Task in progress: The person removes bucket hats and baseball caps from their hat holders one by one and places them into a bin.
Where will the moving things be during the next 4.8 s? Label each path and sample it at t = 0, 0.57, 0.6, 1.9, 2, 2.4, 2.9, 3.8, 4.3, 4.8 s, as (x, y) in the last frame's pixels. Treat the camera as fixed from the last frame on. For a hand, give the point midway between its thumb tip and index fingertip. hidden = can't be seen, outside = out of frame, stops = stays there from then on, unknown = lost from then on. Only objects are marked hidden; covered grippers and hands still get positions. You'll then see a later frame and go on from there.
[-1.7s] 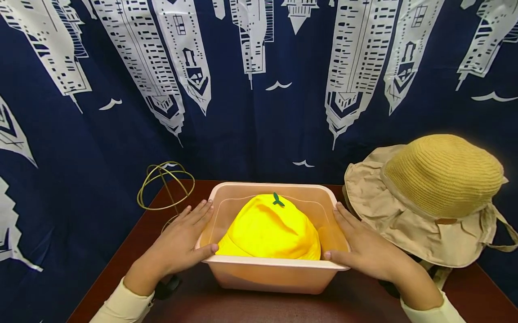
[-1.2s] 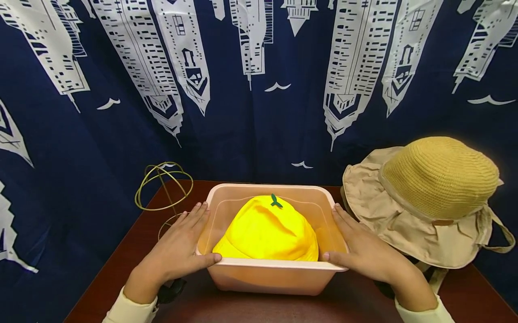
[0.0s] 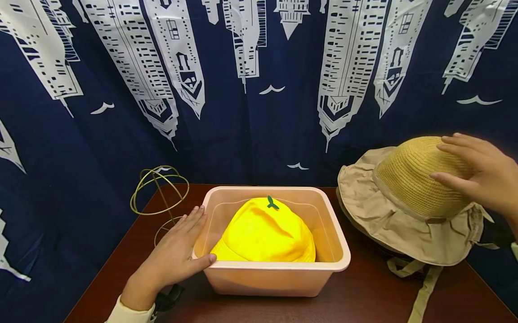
straw bucket hat with beige ruffled brim: (416, 196) (414, 195) (414, 195) (412, 198) (412, 198) (418, 194) (419, 180) (329, 174) (273, 182) (264, 195)
right hand: (440, 159) (441, 159) (440, 159) (434, 156) (434, 158) (443, 143) (447, 111) (355, 98) (299, 113) (282, 135)

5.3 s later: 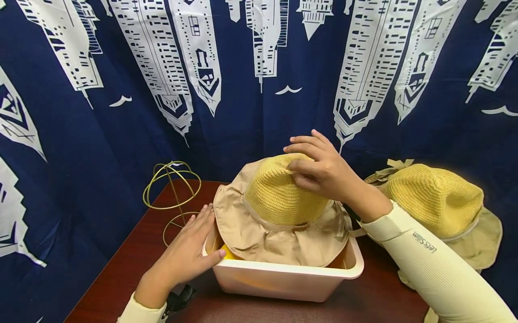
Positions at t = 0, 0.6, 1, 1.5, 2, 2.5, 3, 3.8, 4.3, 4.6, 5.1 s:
straw bucket hat with beige ruffled brim: (282, 210) (273, 209) (273, 213) (276, 212) (270, 221) (271, 223) (272, 222) (272, 223) (273, 230) (272, 232) (272, 236)
right hand: (296, 173) (271, 240) (286, 217) (287, 205) (260, 243) (259, 231) (256, 171) (259, 180) (260, 216) (257, 225) (258, 234)

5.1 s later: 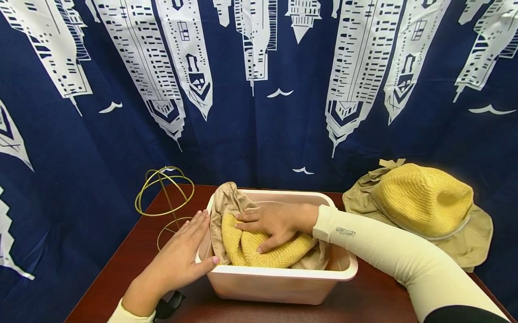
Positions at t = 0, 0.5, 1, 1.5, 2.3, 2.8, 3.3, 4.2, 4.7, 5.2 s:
right hand: (252, 237) (235, 212) (227, 208) (237, 216) (247, 233) (267, 202) (313, 187) (414, 181) (424, 179) (420, 187)

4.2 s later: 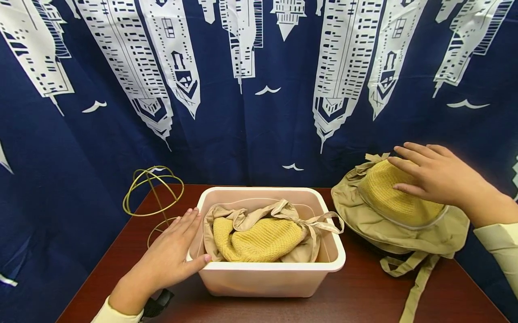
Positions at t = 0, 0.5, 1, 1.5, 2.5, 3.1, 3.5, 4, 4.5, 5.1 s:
straw bucket hat with khaki brim and grey band: (401, 205) (401, 205) (401, 205) (401, 204) (403, 203) (399, 200) (398, 198) (394, 187) (384, 177) (361, 167)
right hand: (397, 174) (406, 172) (403, 179) (407, 178) (407, 179) (400, 175) (403, 171) (410, 158) (405, 144) (381, 132)

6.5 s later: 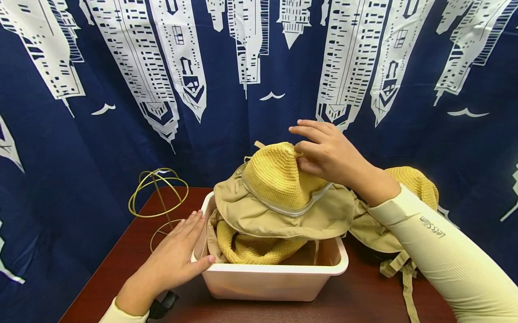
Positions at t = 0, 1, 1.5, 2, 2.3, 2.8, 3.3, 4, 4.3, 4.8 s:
straw bucket hat with khaki brim and grey band: (282, 190) (271, 222) (271, 219) (274, 218) (274, 218) (273, 218) (269, 220) stops
right hand: (304, 155) (270, 221) (282, 209) (333, 190) (347, 196) (334, 190) (295, 198) (294, 207) (292, 194) (254, 196)

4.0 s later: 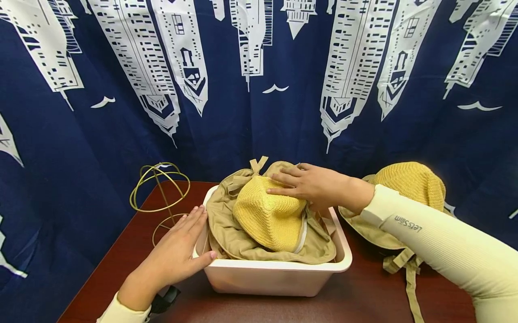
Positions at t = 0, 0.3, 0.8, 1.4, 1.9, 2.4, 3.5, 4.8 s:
straw bucket hat with khaki brim and grey band: (271, 217) (272, 217) (270, 220) (269, 220) (267, 221) (267, 226) (269, 226) (268, 233)
right hand: (297, 203) (295, 191) (256, 193) (254, 223) (249, 228) (251, 236) (272, 186) (254, 228)

